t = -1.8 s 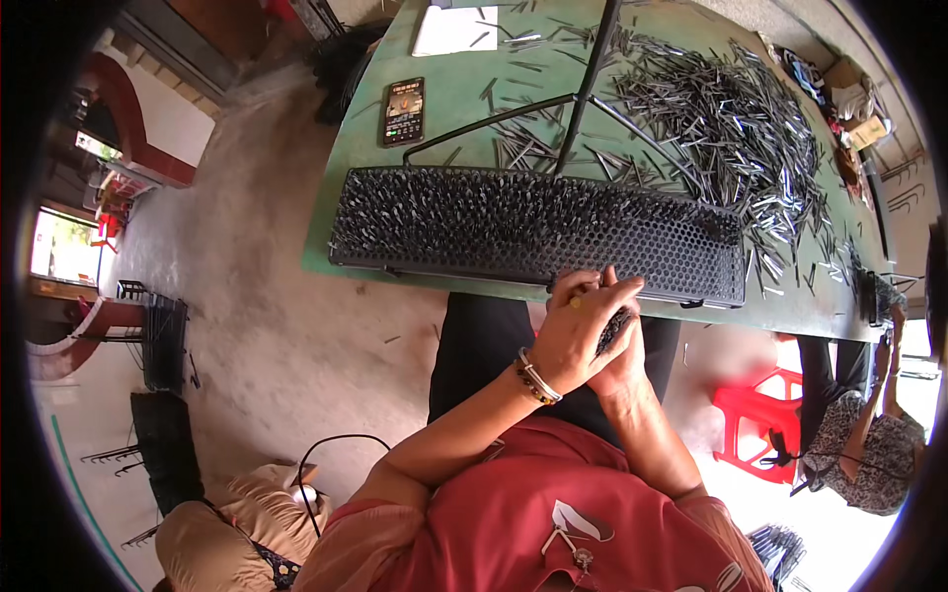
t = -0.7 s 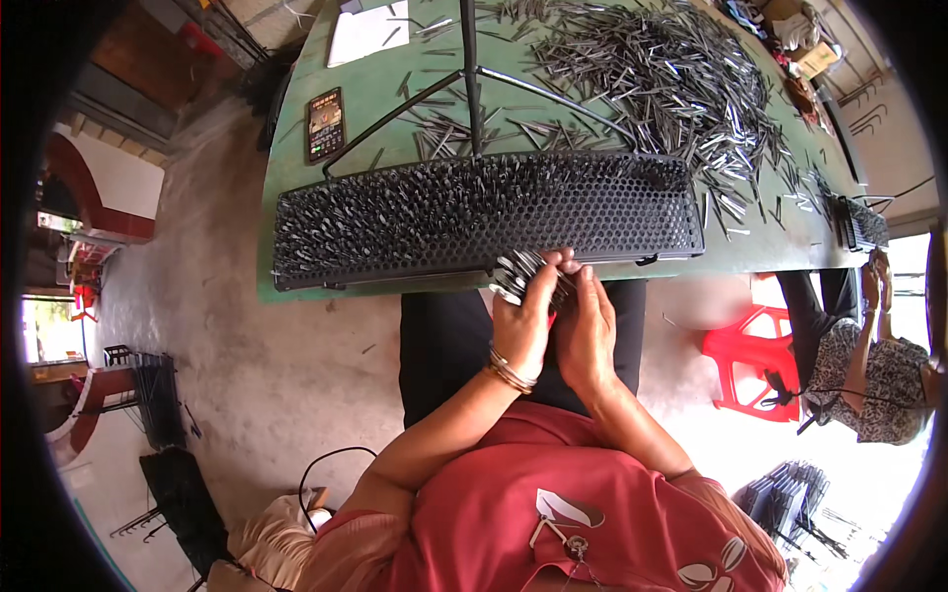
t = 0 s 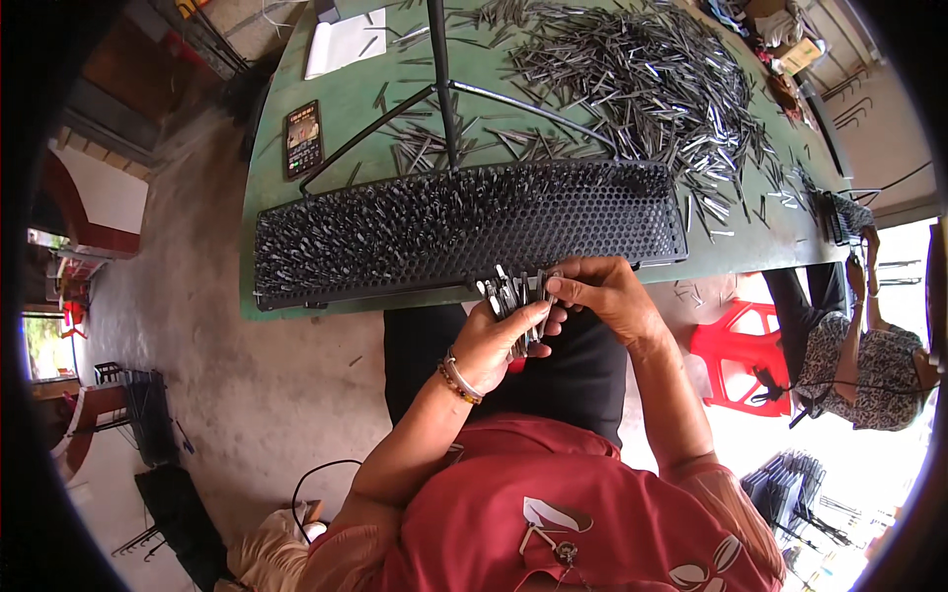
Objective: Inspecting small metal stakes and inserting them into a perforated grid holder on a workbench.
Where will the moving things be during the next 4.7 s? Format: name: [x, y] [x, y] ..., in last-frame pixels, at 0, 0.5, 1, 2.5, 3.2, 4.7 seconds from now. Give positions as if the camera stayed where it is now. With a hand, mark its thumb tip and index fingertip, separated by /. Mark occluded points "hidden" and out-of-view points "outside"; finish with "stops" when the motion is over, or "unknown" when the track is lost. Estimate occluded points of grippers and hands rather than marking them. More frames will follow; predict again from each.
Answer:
bundle of metal stakes: [517, 303] [529, 285] [539, 286] [535, 287] [530, 279] [543, 286]
left hand: [540, 306]/[551, 299] [548, 283]/[562, 279] [557, 285]/[567, 282] [560, 289]/[565, 286] [561, 277]/[563, 272] [570, 297]/[575, 283]
right hand: [554, 285]/[550, 289] [567, 262]/[563, 259] [576, 176]/[575, 153] [559, 199]/[536, 179] [586, 216]/[581, 211] [564, 201]/[566, 180]

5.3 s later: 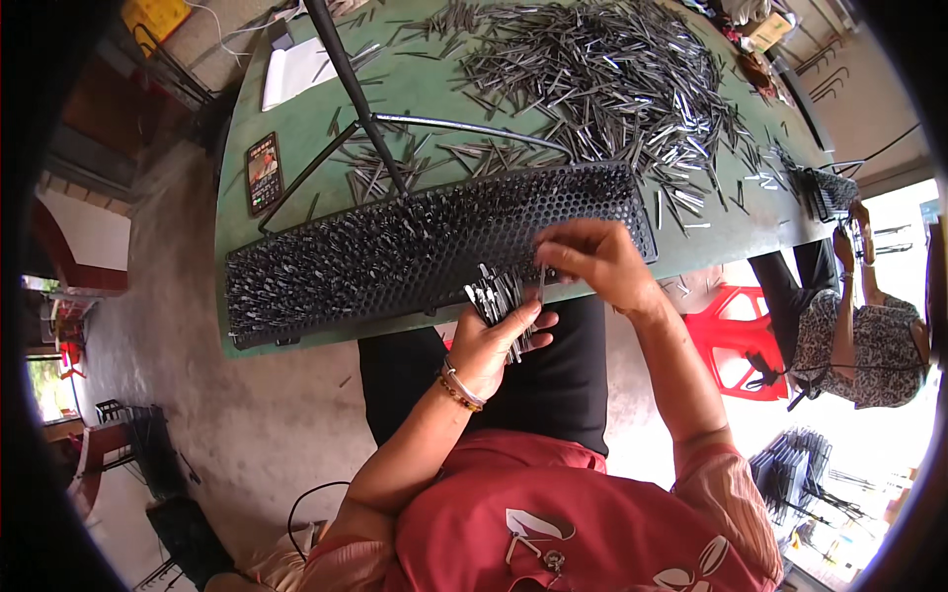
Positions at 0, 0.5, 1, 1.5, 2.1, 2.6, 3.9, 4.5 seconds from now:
bundle of metal stakes: [499, 300] [512, 307] [506, 299] [513, 305] [488, 304] [470, 315] [481, 319] [481, 316]
left hand: [532, 306]/[534, 294] [538, 310]/[541, 300] [534, 302]/[540, 292] [536, 304]/[544, 297] [514, 306]/[516, 292] [494, 309]/[502, 305] [506, 321]/[513, 313] [506, 315]/[514, 307]
right hand: [541, 260]/[535, 257] [563, 180]/[565, 164] [537, 242]/[539, 235] [554, 182]/[556, 169] [519, 268]/[517, 257] [501, 207]/[501, 200] [484, 220]/[472, 201] [483, 204]/[469, 186]

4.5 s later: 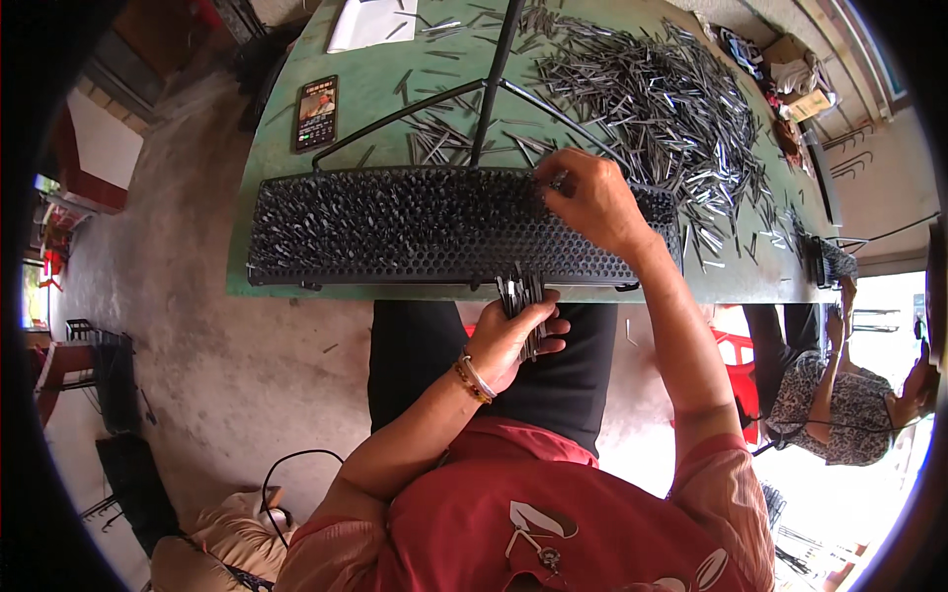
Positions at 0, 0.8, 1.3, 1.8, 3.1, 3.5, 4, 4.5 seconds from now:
left hand: [549, 304]/[553, 299] [536, 296]/[545, 289] stops
right hand: [550, 197]/[541, 177] [541, 258]/[540, 248] [544, 208]/[542, 197] [522, 220]/[521, 201] [535, 203]/[538, 185] [534, 222]/[536, 205] [552, 223]/[552, 217] [541, 216]/[541, 202]

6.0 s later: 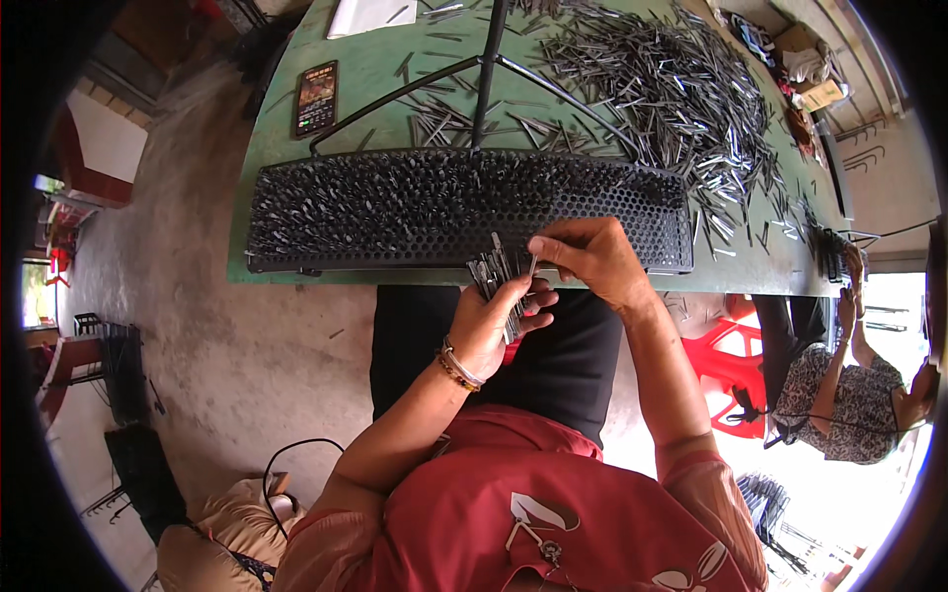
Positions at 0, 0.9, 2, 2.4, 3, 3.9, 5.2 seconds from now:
bundle of metal stakes: [499, 280] [500, 286] [481, 297] [480, 296] [478, 300] [452, 300] [438, 306]
left hand: [524, 277]/[535, 275] [526, 289]/[531, 285] [511, 290]/[520, 289] [511, 291]/[520, 290] [505, 292]/[515, 292] [478, 296]/[491, 286] [458, 305]/[469, 292]
right hand: [536, 244]/[537, 243] [507, 214]/[510, 198] [497, 203]/[502, 187] [497, 204]/[500, 190] [487, 221]/[486, 204] [476, 275]/[479, 271] [427, 235]/[423, 217]

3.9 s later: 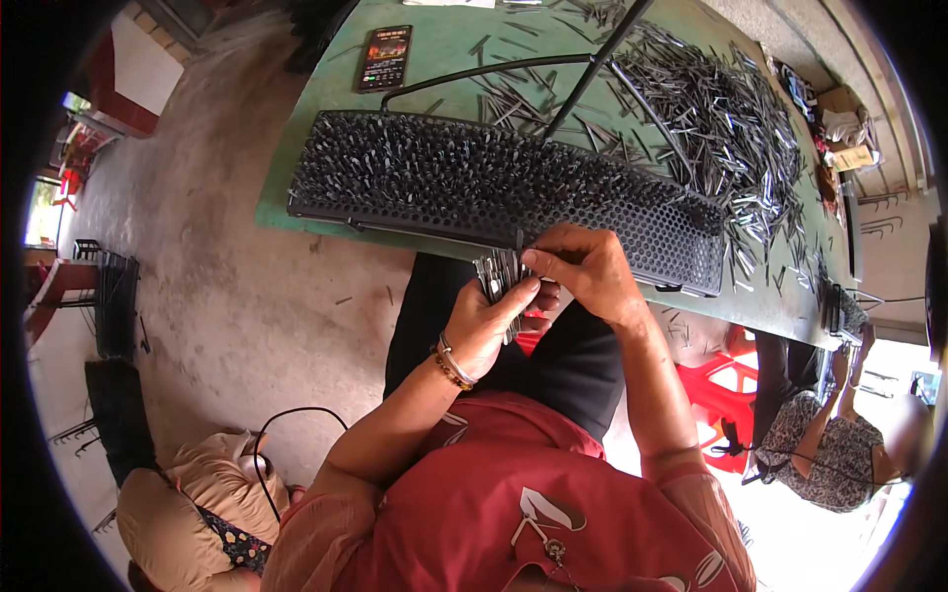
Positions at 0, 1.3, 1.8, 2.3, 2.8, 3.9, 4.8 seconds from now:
bundle of metal stakes: [502, 280] [485, 284] [472, 277] [473, 280] [476, 281] hidden [467, 274]
small metal stake: hidden hidden [515, 236] [505, 206] hidden [507, 206] hidden
left hand: [531, 280]/[542, 273] [507, 286]/[518, 276] [498, 269]/[508, 264] stops
right hand: [532, 259]/[533, 257] [493, 211]/[493, 193] [521, 216]/[523, 208] [512, 197]/[513, 185] [513, 202]/[513, 190] [524, 198]/[521, 185] [515, 238]/[513, 227]

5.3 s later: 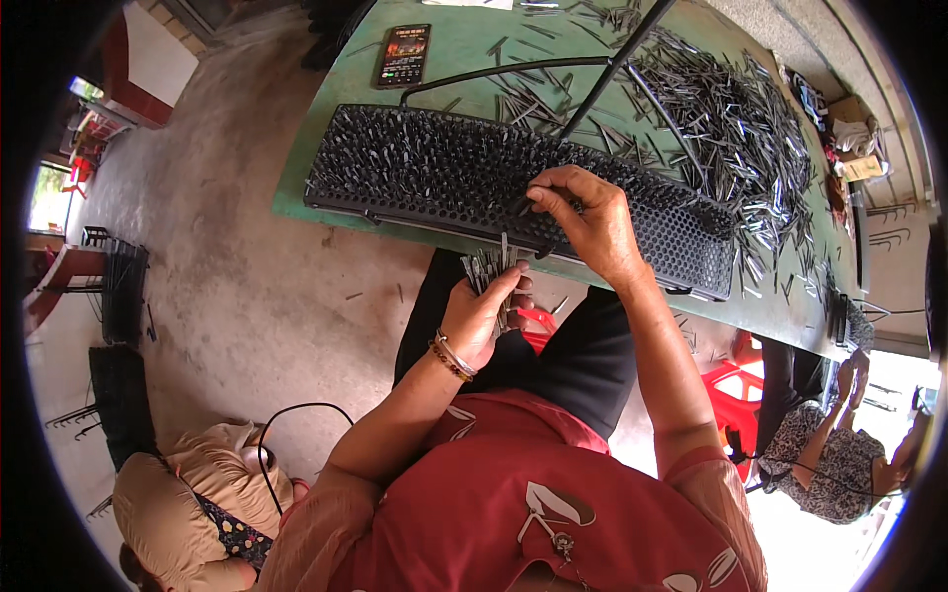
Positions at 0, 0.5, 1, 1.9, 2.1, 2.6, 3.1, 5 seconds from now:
bundle of metal stakes: [490, 275] [490, 273] [489, 276] [471, 277] [465, 273] [458, 276] [477, 277] [512, 286]
small metal stake: hidden hidden hidden [508, 258] [504, 256] [503, 223] hidden hidden
left hand: [516, 270]/[524, 270] [512, 267]/[523, 266] [514, 271]/[524, 268] [499, 264]/[511, 261] [495, 262]/[507, 261] [485, 261]/[497, 253] [502, 268]/[514, 265] [537, 280]/[551, 275]
right hand: [537, 196]/[537, 185] [528, 203]/[529, 188] [525, 214]/[525, 197] [514, 243]/[514, 235] [513, 243]/[512, 233] [521, 210]/[521, 198] [513, 205]/[511, 192] [532, 213]/[532, 195]

